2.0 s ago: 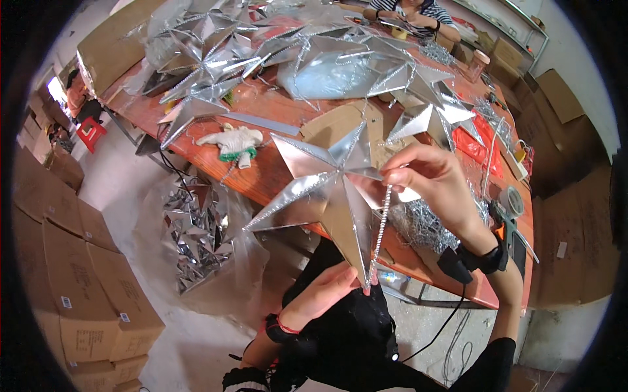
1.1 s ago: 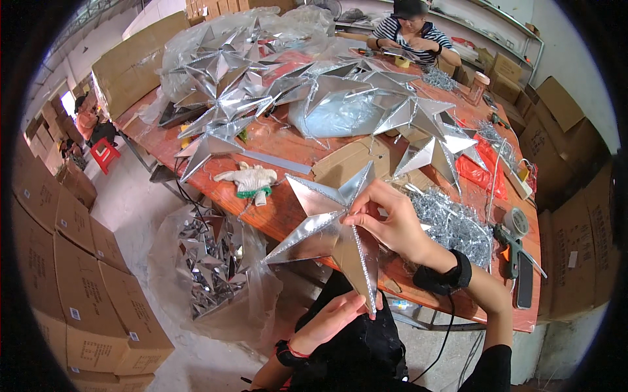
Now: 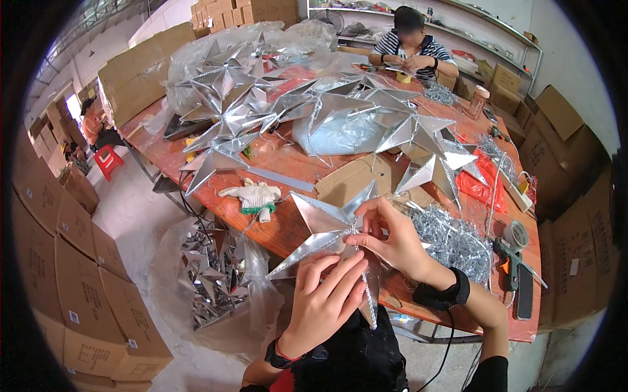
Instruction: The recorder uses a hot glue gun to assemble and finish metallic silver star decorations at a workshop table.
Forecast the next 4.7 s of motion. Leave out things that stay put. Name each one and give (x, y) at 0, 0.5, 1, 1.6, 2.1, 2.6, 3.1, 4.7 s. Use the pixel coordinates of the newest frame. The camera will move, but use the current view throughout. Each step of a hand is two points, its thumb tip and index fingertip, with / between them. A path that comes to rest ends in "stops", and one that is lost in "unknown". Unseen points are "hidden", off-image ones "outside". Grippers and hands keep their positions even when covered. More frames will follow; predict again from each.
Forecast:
left hand: (360, 287)/(360, 264) (353, 283)/(362, 263) (356, 285)/(362, 264) (352, 262)/(353, 241) (353, 263)/(354, 241) (347, 264)/(353, 241) (326, 285)/(331, 267) (269, 297)/(271, 281)
right hand: (350, 242)/(359, 215) (371, 246)/(362, 233) (371, 246)/(362, 233) (372, 240)/(363, 230) (371, 238)/(359, 224) (369, 235)/(360, 216) (434, 227)/(439, 225) (488, 244)/(492, 246)

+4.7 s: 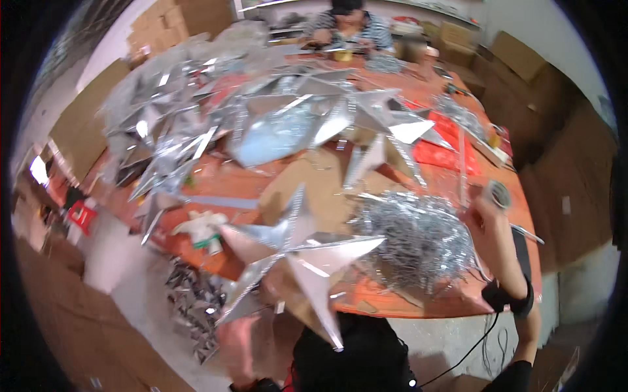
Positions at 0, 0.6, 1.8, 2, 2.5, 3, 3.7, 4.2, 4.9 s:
green hot glue gun: hidden (491, 218) (379, 187) (376, 190) (373, 191) (373, 191) (397, 173) (403, 170) (385, 196)
left hand: (244, 325)/(243, 309) (157, 271)/(164, 270) (261, 232)/(276, 212) (265, 233)/(281, 216) (266, 232)/(283, 219) (267, 234)/(280, 220) (269, 233)/(279, 220) (268, 233)/(279, 221) (262, 242)/(273, 230)
right hand: (462, 220)/(468, 221) (496, 229)/(499, 237) (360, 216)/(357, 213) (357, 218)/(356, 215) (353, 216)/(350, 217) (351, 215)/(349, 217) (368, 200)/(362, 200) (371, 197)/(363, 195) (359, 223)/(354, 222)

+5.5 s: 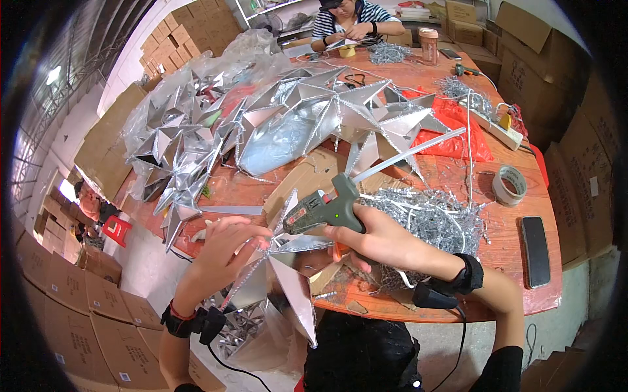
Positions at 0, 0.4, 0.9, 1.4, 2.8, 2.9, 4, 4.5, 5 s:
green hot glue gun: (329, 211) (329, 210) (339, 196) (344, 189) (327, 217) (327, 217) (340, 199) (342, 193) (344, 188)
left hand: (257, 245)/(266, 236) (258, 246)/(268, 237) (260, 245)/(269, 238) (259, 246)/(269, 240) (253, 252)/(264, 246) (253, 252)/(264, 246) (255, 253)/(264, 249) (254, 254)/(263, 249) (274, 275)/(266, 248)
right hand: (326, 232)/(335, 234) (327, 232)/(334, 234) (336, 224)/(347, 225) (340, 215)/(353, 215) (328, 241)/(338, 238) (328, 241)/(338, 239) (338, 226)/(347, 225) (338, 219)/(350, 221) (343, 214)/(355, 219)

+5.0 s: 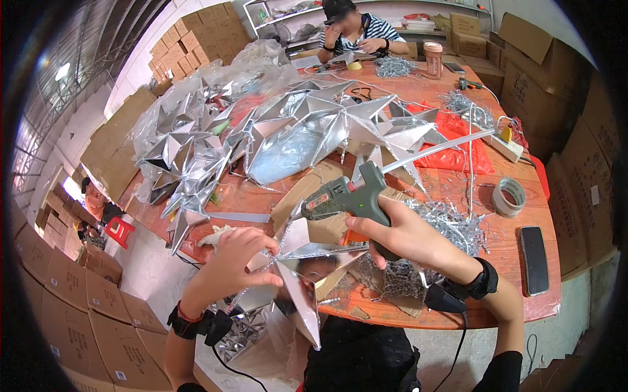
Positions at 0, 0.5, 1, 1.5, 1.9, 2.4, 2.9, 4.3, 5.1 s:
green hot glue gun: (350, 198) (352, 195) (353, 193) (357, 188) (346, 201) (340, 228) (336, 227) (348, 208) (366, 215)
left hand: (281, 279)/(273, 254) (277, 276)/(274, 253) (276, 275)/(273, 253) (277, 273)/(270, 247) (229, 326)/(226, 329) (289, 333)/(283, 325) (268, 280)/(265, 265) (275, 274)/(273, 259) (224, 330)/(226, 331)
right hand: (349, 222)/(360, 227) (350, 219)/(356, 219) (351, 217)/(355, 218) (357, 211)/(358, 212) (351, 229)/(352, 223) (343, 257)/(352, 254) (341, 246)/(345, 252) (353, 231)/(361, 227) (373, 249)/(375, 228)

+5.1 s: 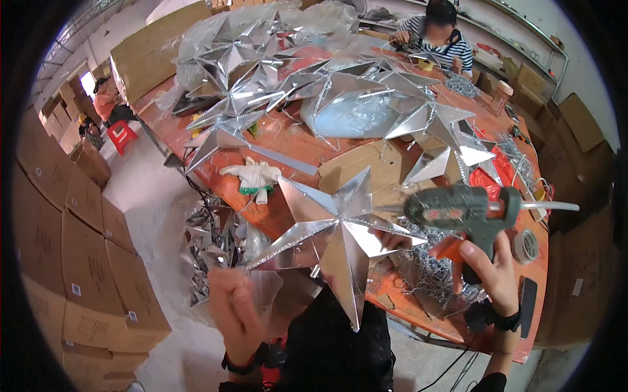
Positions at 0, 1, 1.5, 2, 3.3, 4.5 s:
silver tinsel strip: (348, 274) (348, 274) (348, 274) (355, 277) (349, 353) (348, 314)
green hot glue gun: (461, 211) (428, 301) (438, 293) (441, 287) (436, 301) (428, 257)
left hand: (245, 287)/(245, 288) (294, 317)/(297, 325) (346, 303)/(366, 309) (338, 308)/(342, 307) (329, 377)/(355, 370) (271, 287)/(276, 295)
right hand: (464, 244)/(457, 225) (432, 323)/(435, 300) (439, 317)/(445, 289) (439, 313)/(445, 287) (440, 330)/(444, 302) (432, 286)/(436, 263)

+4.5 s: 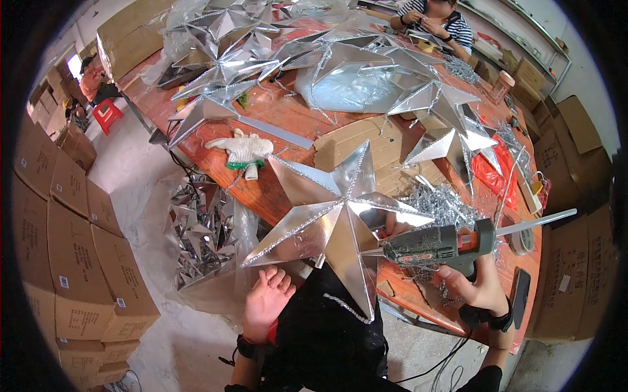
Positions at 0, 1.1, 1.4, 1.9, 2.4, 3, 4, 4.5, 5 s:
silver tinsel strip: (349, 310) (349, 310) (349, 310) (349, 310) (349, 310) (349, 310) (349, 310) (359, 303) (347, 330)
green hot glue gun: (440, 246) (432, 206) (430, 206) (427, 209) (465, 224) (526, 243) (501, 260) stops
left hand: (262, 270)/(268, 279) (257, 269)/(267, 284) (266, 273)/(274, 282) (289, 286)/(288, 269) (279, 289)/(277, 269) (289, 309)/(295, 297) (274, 317)/(282, 312) (263, 314)/(268, 313) (249, 289)/(263, 298)
right hand: (438, 276)/(442, 251) (426, 235)/(430, 219) (424, 236)/(429, 220) (423, 239)/(429, 221) (460, 250)/(461, 228) (530, 258)/(529, 253) (378, 362)/(380, 341) (346, 320)/(325, 298) (339, 357)/(315, 344)

